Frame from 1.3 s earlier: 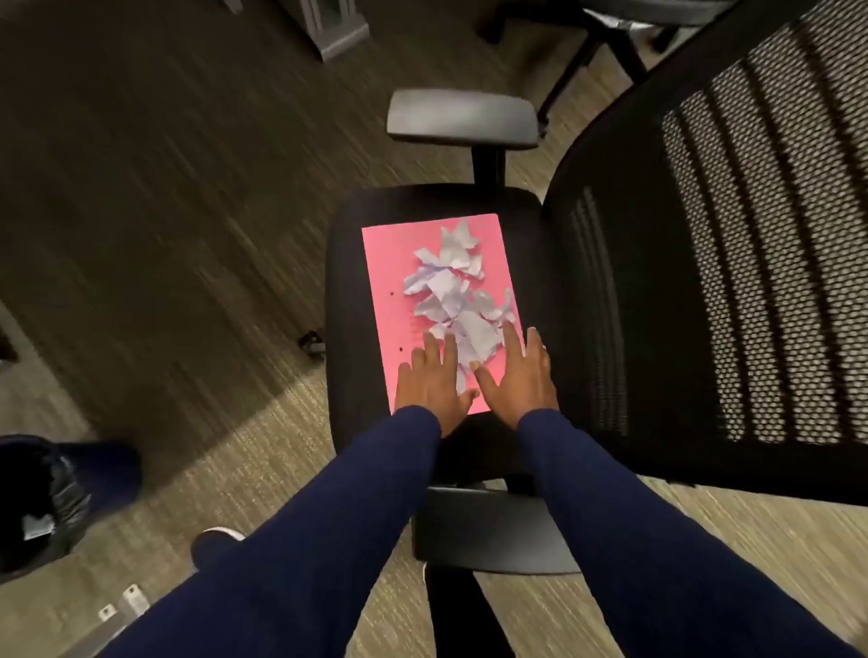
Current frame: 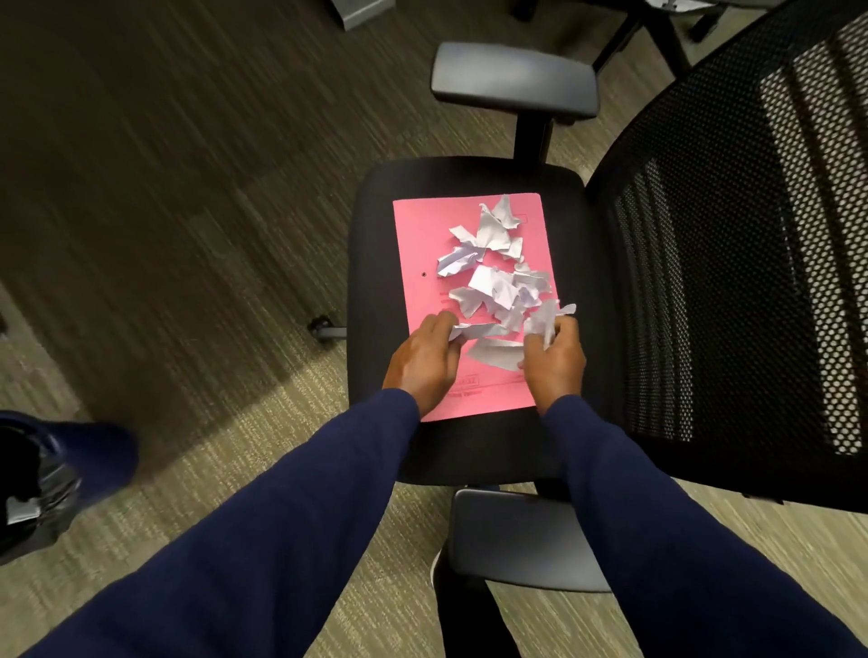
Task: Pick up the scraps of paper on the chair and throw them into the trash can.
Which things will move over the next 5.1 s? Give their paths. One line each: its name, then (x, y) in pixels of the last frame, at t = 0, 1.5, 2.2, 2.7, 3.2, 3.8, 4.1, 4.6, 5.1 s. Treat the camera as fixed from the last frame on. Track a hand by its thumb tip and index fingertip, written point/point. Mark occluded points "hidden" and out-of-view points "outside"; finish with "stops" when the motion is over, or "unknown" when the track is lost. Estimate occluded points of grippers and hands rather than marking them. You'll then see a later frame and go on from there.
white paper scraps: (472, 335) outside outside hidden hidden hidden hidden hidden hidden
white paper scraps: (537, 330) (8, 414) (57, 453) (57, 453) (57, 453) hidden hidden hidden hidden
crumpled white paper scraps: (490, 289) (490, 289) (490, 289) (490, 289) (490, 289) (490, 289) (490, 289) (493, 300) (503, 307)
crumpled white paper scraps: (528, 288) (528, 288) (528, 288) (528, 288) (528, 288) (528, 288) (528, 288) (533, 299) (548, 300)
left hand: (459, 337)/(455, 331) outside outside outside (91, 363)/(96, 365) (470, 319)/(449, 278) (516, 331)/(511, 279) (507, 315)/(502, 293) (505, 299)/(512, 295)
right hand: (535, 329)/(539, 328) outside outside outside (145, 355)/(154, 324) (495, 324)/(524, 282) (532, 341)/(566, 283) (526, 316)/(523, 287) (551, 309)/(542, 299)

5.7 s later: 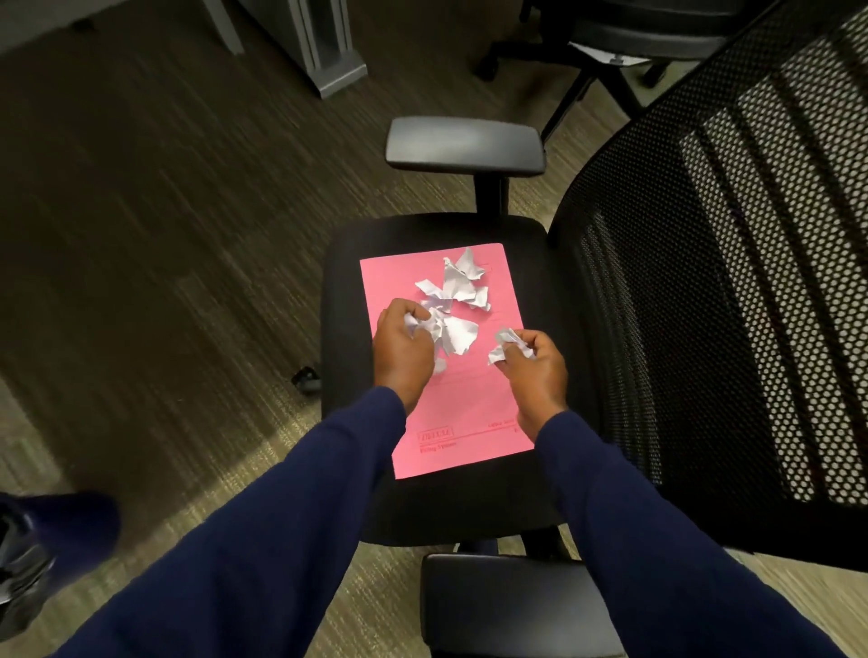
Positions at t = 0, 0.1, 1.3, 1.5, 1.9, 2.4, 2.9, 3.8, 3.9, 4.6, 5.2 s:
crumpled white paper scraps: (445, 332) (424, 336) outside outside outside outside outside hidden hidden hidden hidden
crumpled white paper scraps: (510, 346) (492, 343) outside outside outside outside outside hidden hidden hidden hidden
lavender-white paper scraps: (434, 304) (434, 304) (434, 304) (434, 304) (434, 304) (434, 304) (434, 304) (434, 304) (434, 304) (435, 329) (437, 340)
crumpled white paper scraps: (458, 288) (458, 288) (458, 288) (458, 288) (458, 288) (458, 288) (458, 288) (458, 288) (458, 288) (448, 290) (490, 320)
left hand: (415, 336)/(428, 320) (394, 340)/(403, 322) outside outside outside outside outside (372, 363)/(357, 346) (411, 369)/(386, 333) (444, 359)/(434, 335) (432, 354)/(430, 360)
right hand: (507, 347)/(507, 339) (489, 343)/(490, 334) outside outside outside outside outside (379, 367)/(394, 338) (416, 366)/(430, 332) (468, 313)/(452, 265) (499, 332)/(490, 327)

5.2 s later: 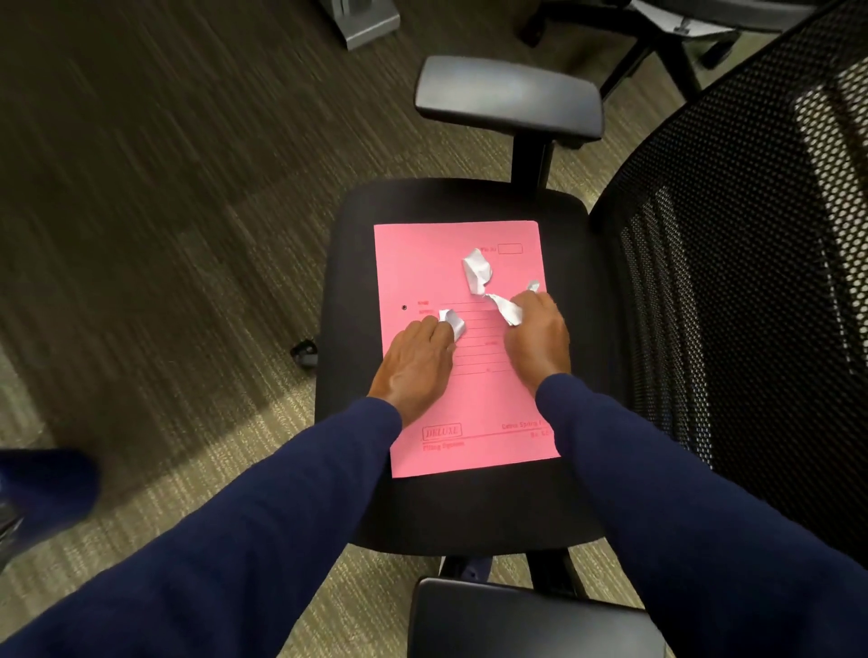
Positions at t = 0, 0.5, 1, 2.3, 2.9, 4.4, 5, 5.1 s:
lavender-white paper scraps: (452, 324) (383, 328) (222, 344) outside outside hidden hidden hidden
crumpled white paper scraps: (514, 307) (456, 329) (319, 331) outside outside hidden hidden hidden
small white paper scrap: (476, 270) (476, 270) (476, 270) (476, 270) (476, 270) (476, 270) (466, 294) (467, 302)
left hand: (445, 340)/(442, 346) (387, 347)/(387, 356) (237, 348)/(242, 357) outside outside (406, 387)/(372, 336) stops
right hand: (524, 322)/(514, 315) (463, 325)/(449, 338) (324, 335)/(317, 330) outside outside (455, 315)/(483, 272) (470, 297)/(462, 291) (462, 302)/(458, 298)

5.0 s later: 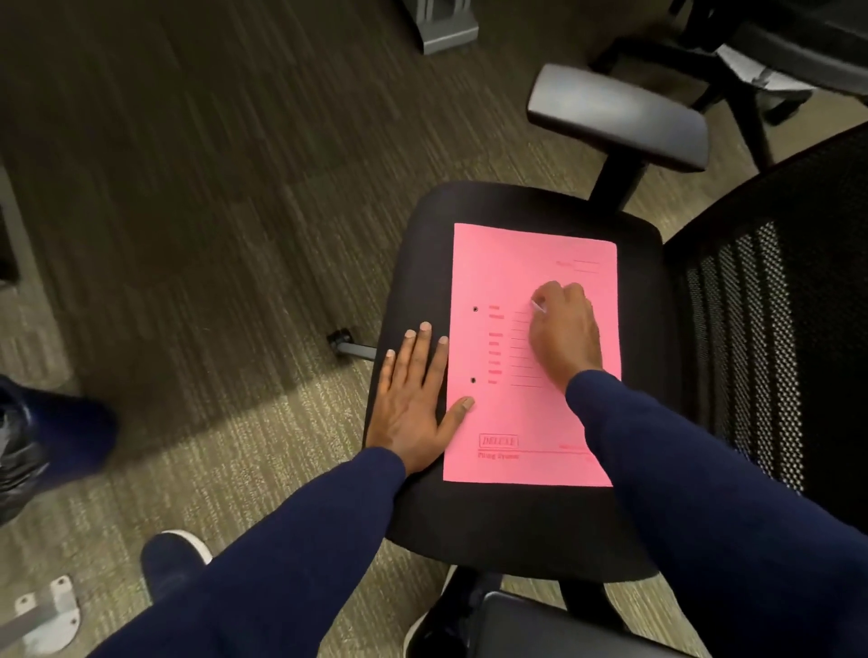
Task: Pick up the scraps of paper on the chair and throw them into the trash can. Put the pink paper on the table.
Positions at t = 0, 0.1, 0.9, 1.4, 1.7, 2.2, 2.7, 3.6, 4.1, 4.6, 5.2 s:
small white paper scrap: (540, 305) (541, 314) (258, 337) outside outside outside outside hidden hidden hidden hidden
pink paper folder: (534, 353) (534, 353) (534, 353) (534, 353) (534, 353) (534, 353) (534, 353) (534, 353) (534, 353) (534, 353) (554, 351)
left hand: (466, 395)/(437, 337) (466, 395)/(438, 338) (244, 448)/(237, 426) outside outside outside outside (47, 426)/outside (338, 365)/(311, 303) (477, 388)/(449, 367) (470, 380)/(490, 336)
right hand: (544, 309)/(534, 302) (535, 313)/(531, 308) (247, 335)/(248, 333) outside outside outside outside outside/(30, 309) (353, 328)/(394, 267) (560, 400)/(623, 361) (604, 368)/(654, 394)

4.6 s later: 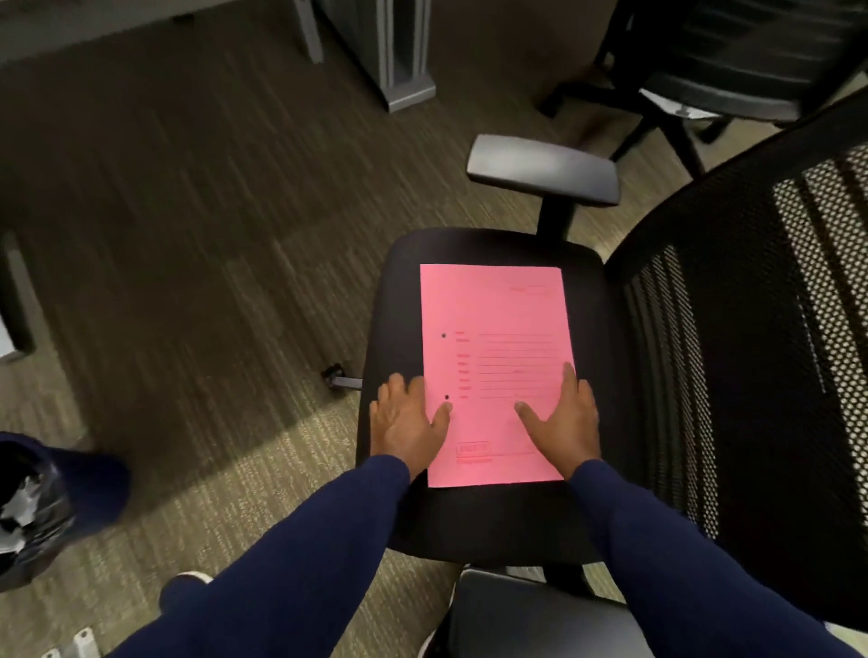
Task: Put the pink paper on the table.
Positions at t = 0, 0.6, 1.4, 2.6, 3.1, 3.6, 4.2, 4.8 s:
pink paper folder: (498, 372) (510, 364) (302, 266) outside outside outside outside outside
left hand: (446, 403)/(422, 388) (436, 396)/(447, 357) (152, 299)/(150, 289) outside outside outside outside outside
right hand: (520, 405)/(570, 367) (549, 374)/(600, 392) (370, 280)/(372, 300) outside outside outside outside outside

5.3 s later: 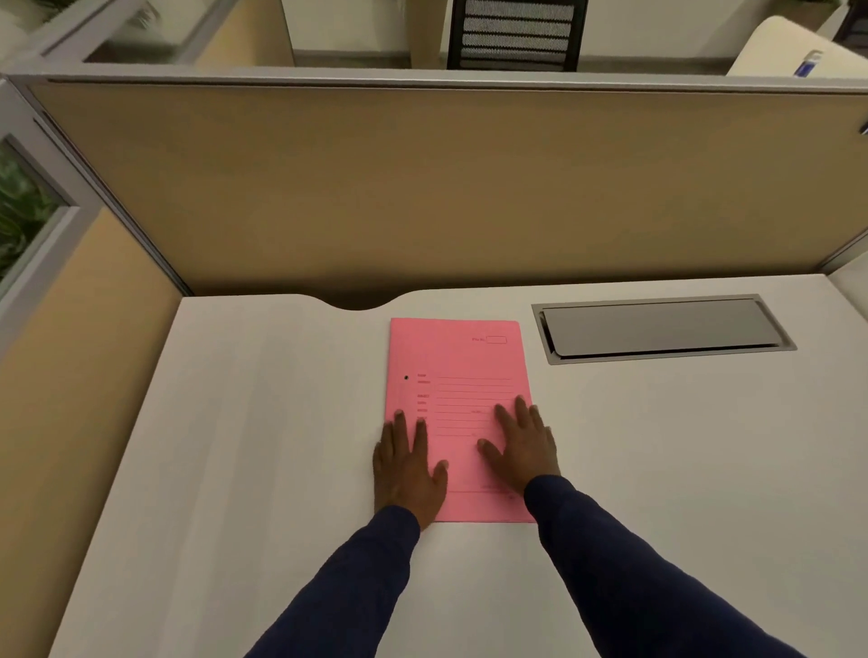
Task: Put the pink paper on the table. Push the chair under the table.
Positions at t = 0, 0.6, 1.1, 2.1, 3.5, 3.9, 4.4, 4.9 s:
pink paper folder: (458, 412) (457, 392) (464, 398) stops
left hand: (440, 455)/(413, 412) (455, 441)/(422, 400) (456, 536)/(415, 484) outside unknown
right hand: (482, 437)/(502, 401) (485, 425)/(505, 379) (500, 528)/(529, 464) outside unknown

